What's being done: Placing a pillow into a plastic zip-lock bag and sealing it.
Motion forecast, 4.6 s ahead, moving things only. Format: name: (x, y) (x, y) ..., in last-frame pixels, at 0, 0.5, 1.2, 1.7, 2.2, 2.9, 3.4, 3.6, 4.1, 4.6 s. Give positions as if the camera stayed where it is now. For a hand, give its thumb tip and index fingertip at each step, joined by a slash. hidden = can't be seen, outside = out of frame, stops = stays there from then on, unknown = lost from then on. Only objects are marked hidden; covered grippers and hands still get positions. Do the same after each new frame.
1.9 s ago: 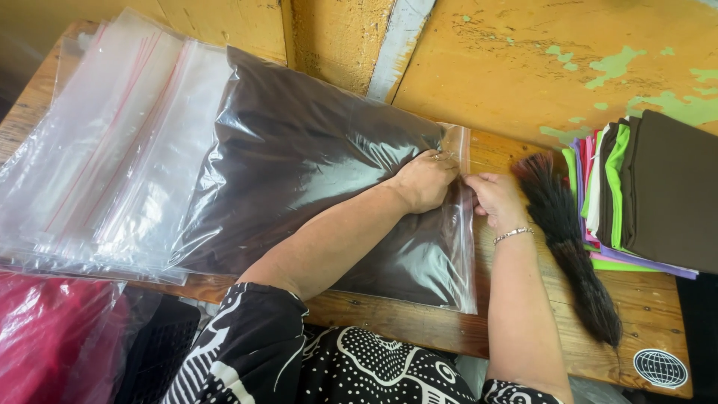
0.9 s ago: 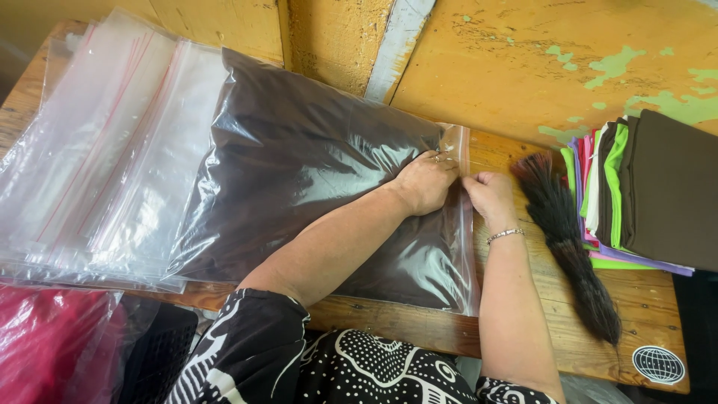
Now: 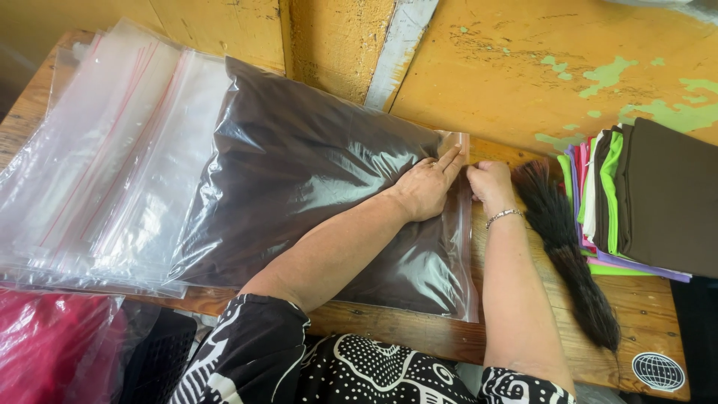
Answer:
left hand: (438, 190)/(461, 154) (440, 188)/(461, 159) (450, 186)/(461, 174) stops
right hand: (472, 172)/(468, 174) (467, 181)/(466, 189) (461, 203)/(459, 205) (458, 197)/(457, 201) (458, 190)/(459, 200) (461, 187)/(462, 194) (458, 204)/(461, 209) (457, 210)/(458, 212) (457, 209)/(454, 210) (463, 193)/(463, 201)

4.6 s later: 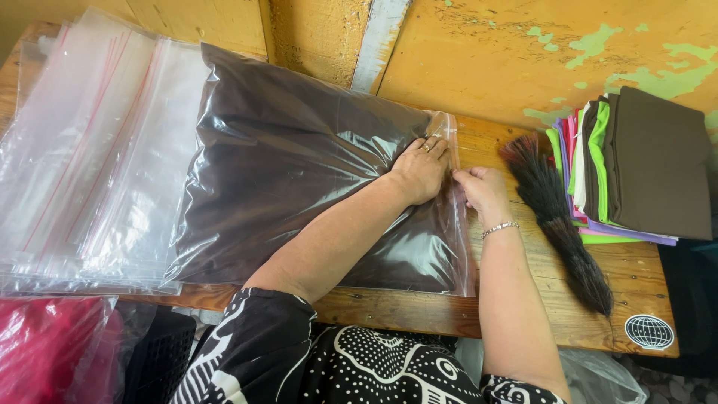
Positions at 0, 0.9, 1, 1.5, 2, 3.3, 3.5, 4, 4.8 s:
brown pillow in clear zip-lock bag: (320, 174) (319, 175) (319, 175) (318, 175) (317, 185) (323, 189) (323, 189) stops
left hand: (443, 168)/(448, 154) (440, 168)/(448, 154) (439, 168)/(447, 155) (440, 163)/(450, 150) (479, 205)/(479, 207) (451, 228)/(448, 232) (461, 214)/(460, 216) (444, 226)/(450, 212) (444, 226)/(451, 211)
right hand: (455, 174)/(456, 182) (452, 233)/(452, 234) (454, 244)/(453, 247) (456, 281)/(455, 281) (458, 276)/(459, 279) (466, 253)/(461, 255) (465, 256)/(470, 247) (455, 275)/(458, 275) (466, 296)/(479, 284)

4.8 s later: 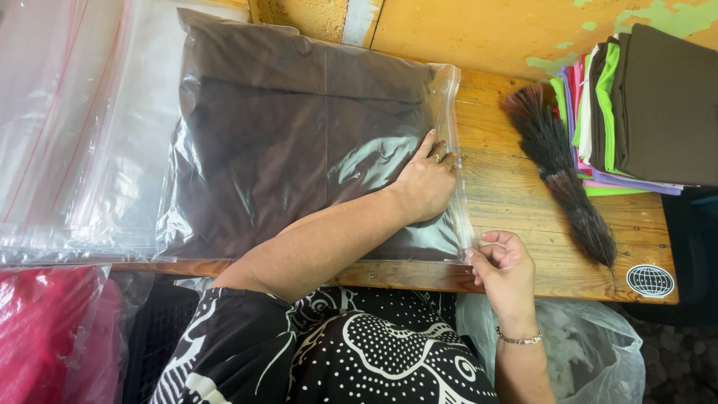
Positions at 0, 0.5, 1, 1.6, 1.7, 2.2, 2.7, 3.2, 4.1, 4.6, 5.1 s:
brown pillow in clear zip-lock bag: (315, 146) (316, 146) (316, 146) (319, 148) (320, 146) (321, 147) (323, 148) (322, 146) (323, 161) (328, 158) (331, 158)
black bristle hand brush: (560, 177) (560, 177) (560, 177) (560, 177) (560, 177) (560, 177) (560, 177) (560, 177) (559, 176) (494, 213) (483, 175)
left hand: (446, 183)/(453, 169) (448, 185)/(454, 170) (448, 184)/(454, 169) (448, 185)/(453, 172) (449, 184)/(454, 172) (471, 180)/(467, 154) (444, 182)/(465, 144) (452, 182)/(465, 151) (487, 288)/(467, 245) stops
right hand: (469, 252)/(482, 240) (468, 211)/(464, 219) (462, 223)/(458, 228) (467, 262)/(464, 270) (469, 268)/(464, 277) (496, 223)/(495, 212) (468, 200)/(459, 185) (476, 275)/(461, 236) (564, 212)/(589, 192) (534, 255)/(531, 229) (510, 229)/(501, 196)

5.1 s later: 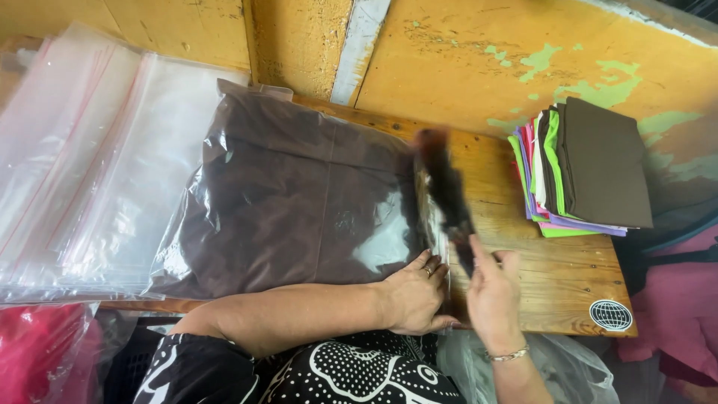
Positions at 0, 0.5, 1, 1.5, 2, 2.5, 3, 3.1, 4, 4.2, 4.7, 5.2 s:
brown pillow in clear zip-lock bag: (317, 202) (316, 201) (315, 204) (315, 200) (360, 224) (353, 231) (352, 229) (359, 225) (402, 246) (401, 242) stops
black bristle hand brush: (454, 219) (437, 217) (514, 216) stops
left hand: (459, 326)/(441, 282) (455, 314)/(452, 281) (441, 282)/(435, 248) (385, 222)/(377, 215) (445, 201)/(418, 192) (403, 193)/(397, 160) (353, 164)/(338, 142) (359, 151)/(345, 125) (412, 172)/(399, 147) (402, 177)/(390, 152) (389, 142)/(378, 142) (393, 167)/(387, 155)
right hand: (482, 269)/(472, 238) (460, 252)/(452, 227) (443, 260)/(455, 262) (428, 261)/(427, 255) (506, 165)/(517, 152) (406, 227)/(429, 195) (422, 264)/(438, 242) (443, 235)/(450, 224) (418, 151)/(432, 138) (409, 165)/(426, 148) (450, 130)/(461, 134) (443, 132)/(458, 130)

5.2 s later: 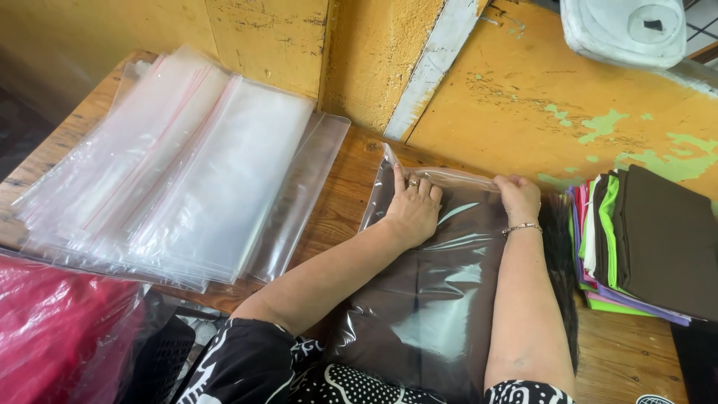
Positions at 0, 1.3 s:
brown pillow in clear zip-lock bag: (435, 281) (455, 286)
left hand: (436, 206)/(432, 193) (480, 179)/(480, 179)
right hand: (491, 179)/(507, 179) (526, 197)/(538, 188)

